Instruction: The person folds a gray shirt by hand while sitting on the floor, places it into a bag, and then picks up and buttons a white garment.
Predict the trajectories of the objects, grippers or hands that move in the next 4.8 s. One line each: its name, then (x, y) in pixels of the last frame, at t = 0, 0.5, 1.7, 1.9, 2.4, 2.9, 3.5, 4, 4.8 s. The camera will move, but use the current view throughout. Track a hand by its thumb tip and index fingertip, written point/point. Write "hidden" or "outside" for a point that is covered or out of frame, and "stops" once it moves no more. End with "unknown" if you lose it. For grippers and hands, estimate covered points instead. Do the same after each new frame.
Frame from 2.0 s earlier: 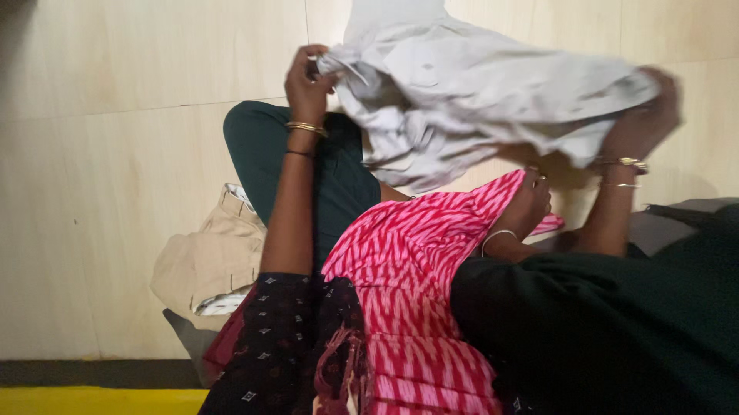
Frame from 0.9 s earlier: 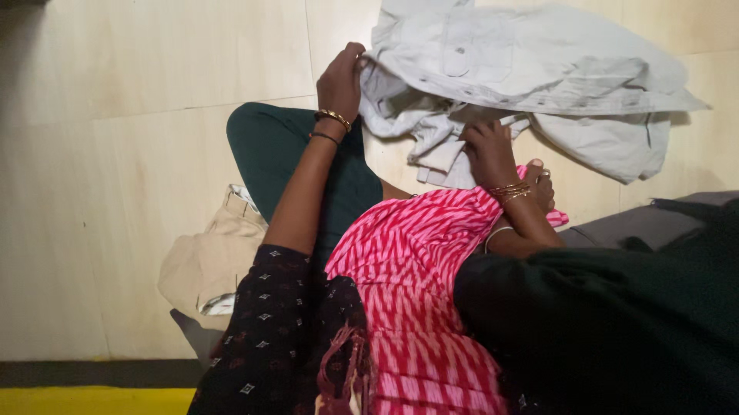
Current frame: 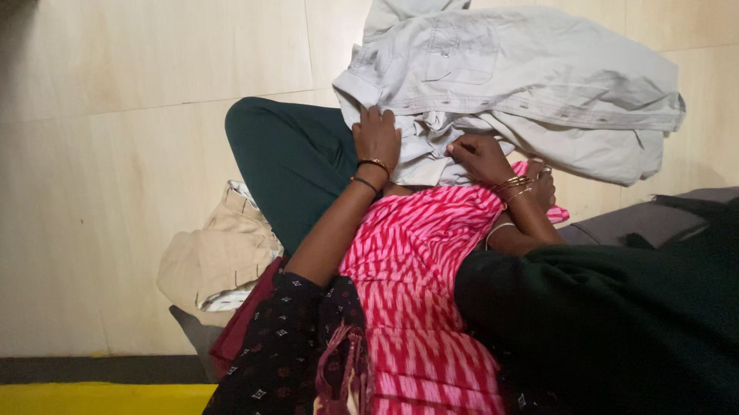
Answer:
off-white button-up shirt: (508, 92) (508, 93) (509, 88) (510, 91) (506, 89) (500, 83) (495, 84) stops
left hand: (400, 129)/(390, 121) (378, 130)/(373, 123) (405, 162)/(400, 162) (401, 166)/(398, 165) (405, 183)/(401, 166) (404, 125)/(399, 118) (408, 127)/(403, 123) (408, 128)/(406, 128) (414, 125)/(412, 137)
right hand: (449, 150)/(451, 154) (456, 141)/(455, 149) (401, 135)/(403, 127) (387, 136)/(380, 127) (402, 145)/(380, 128) (427, 108)/(429, 92) (417, 118)/(424, 116) (413, 131)/(419, 121) (417, 132)/(423, 123)

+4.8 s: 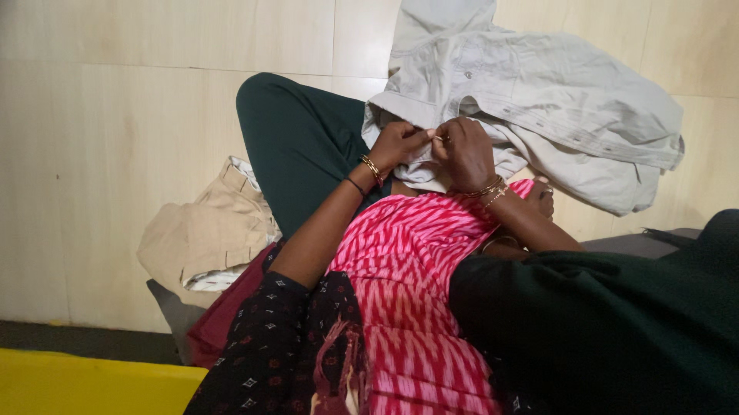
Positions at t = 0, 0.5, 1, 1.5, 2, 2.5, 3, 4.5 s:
left hand: (432, 133)/(428, 145) (425, 132)/(419, 137) (427, 136)/(423, 133) (424, 133)/(421, 131) (387, 115)/(376, 112) (384, 120)/(371, 102) (427, 122)/(425, 119) (434, 132)/(435, 124)
right hand: (435, 140)/(443, 132) (435, 138)/(439, 131) (434, 138)/(439, 131) (434, 134)/(439, 127) (444, 134)/(458, 120) (440, 150)/(445, 138) (433, 149)/(437, 144) (441, 141)/(447, 133)

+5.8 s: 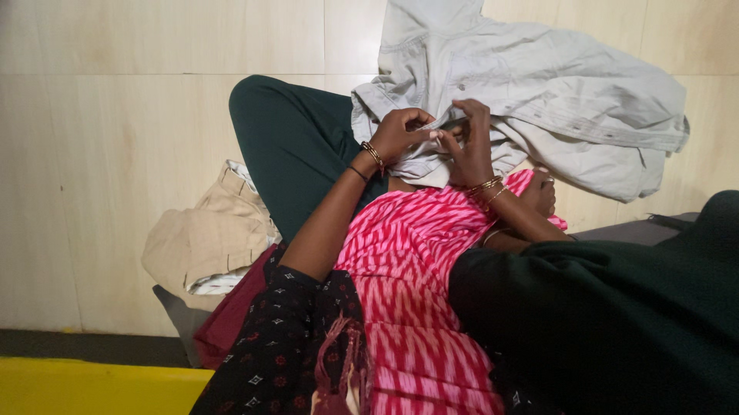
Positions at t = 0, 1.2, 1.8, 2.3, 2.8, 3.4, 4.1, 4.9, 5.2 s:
off-white button-up shirt: (513, 98) (508, 100) (509, 100) (511, 100) (510, 99) (490, 97) (489, 84) (495, 92) (495, 90)
left hand: (435, 135)/(432, 125) (436, 135)/(434, 127) (433, 132)/(430, 125) (435, 132)/(439, 125) (404, 123)/(377, 136) (345, 61)/(340, 55) (398, 120)/(400, 105) (418, 139)/(409, 134) (437, 107)/(442, 95)
right hand: (441, 134)/(456, 104) (439, 136)/(449, 128) (441, 132)/(449, 125) (444, 134)/(449, 125) (458, 127)/(457, 113) (454, 132)/(457, 117) (491, 121)/(490, 91) (521, 117)/(519, 110) (450, 120)/(460, 108)

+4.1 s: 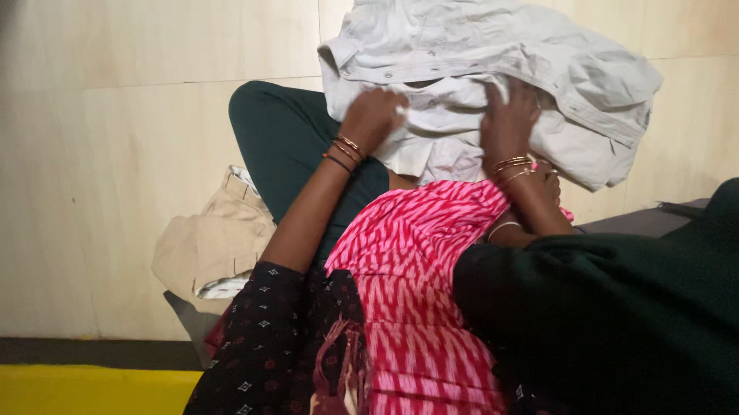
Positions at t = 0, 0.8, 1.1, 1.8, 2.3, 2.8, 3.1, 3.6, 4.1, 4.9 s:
off-white button-up shirt: (485, 78) (492, 86) (492, 84) (489, 88) stops
left hand: (395, 118)/(396, 102) (415, 136)/(406, 131) (433, 104)/(438, 91) (440, 112)/(439, 90) (441, 107)/(438, 102) (440, 103)/(438, 102) (442, 106)/(440, 106) (446, 120)/(445, 110) (441, 115)/(441, 110) (441, 116)/(449, 106)
right hand: (489, 116)/(487, 85) (518, 111)/(517, 104) (447, 116)/(457, 104) (445, 125)/(453, 117) (450, 120)/(456, 113) (452, 116)/(457, 112) (451, 116)/(459, 114) (455, 119)/(464, 96) (455, 122)/(456, 115) (456, 122)/(459, 115)

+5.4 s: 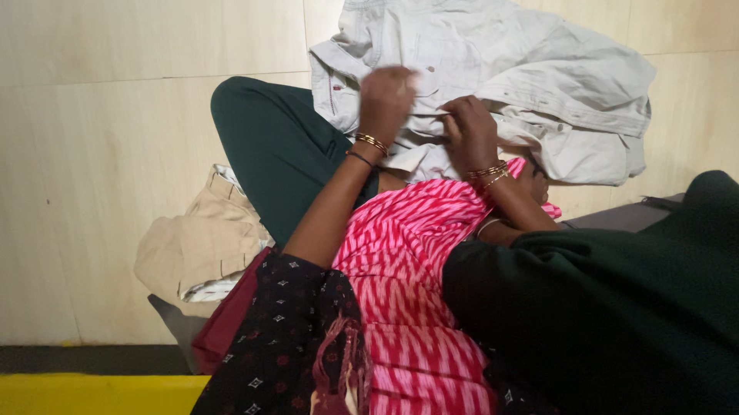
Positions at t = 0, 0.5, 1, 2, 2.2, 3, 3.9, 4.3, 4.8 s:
off-white button-up shirt: (479, 85) (475, 85) (459, 79) stops
left hand: (409, 89)/(407, 78) (346, 69)/(330, 67) (351, 72)/(335, 54) (424, 93)/(421, 91) (427, 96)/(422, 97) (427, 99)/(424, 97) (436, 107)/(427, 97) (430, 110)/(425, 96) (431, 104)/(429, 100)
right hand: (446, 118)/(447, 110) (452, 115)/(464, 95) (453, 113)/(470, 94) (432, 113)/(437, 107) (430, 109)/(435, 106) (440, 106)/(442, 104) (440, 101)/(444, 101) (437, 108)/(441, 90) (438, 106)/(445, 101)

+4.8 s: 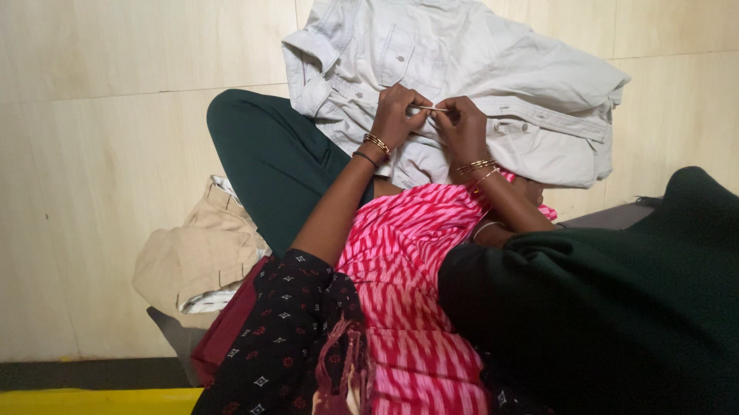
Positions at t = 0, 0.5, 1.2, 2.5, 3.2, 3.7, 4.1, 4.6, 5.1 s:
off-white button-up shirt: (454, 88) (454, 88) (453, 86) (449, 90) (436, 95) (438, 91) stops
left hand: (428, 112)/(426, 107) (428, 114)/(425, 111) (427, 109)/(424, 105) (444, 136)/(448, 130) (445, 128)/(441, 123) (447, 124)/(440, 123) stops
right hand: (435, 113)/(442, 108) (439, 112)/(445, 111) (443, 121)/(448, 97) (460, 111)/(462, 103) (454, 125)/(459, 122) (454, 123)/(458, 120) (455, 121)/(460, 120) (454, 123)/(459, 120) (450, 127)/(458, 124)

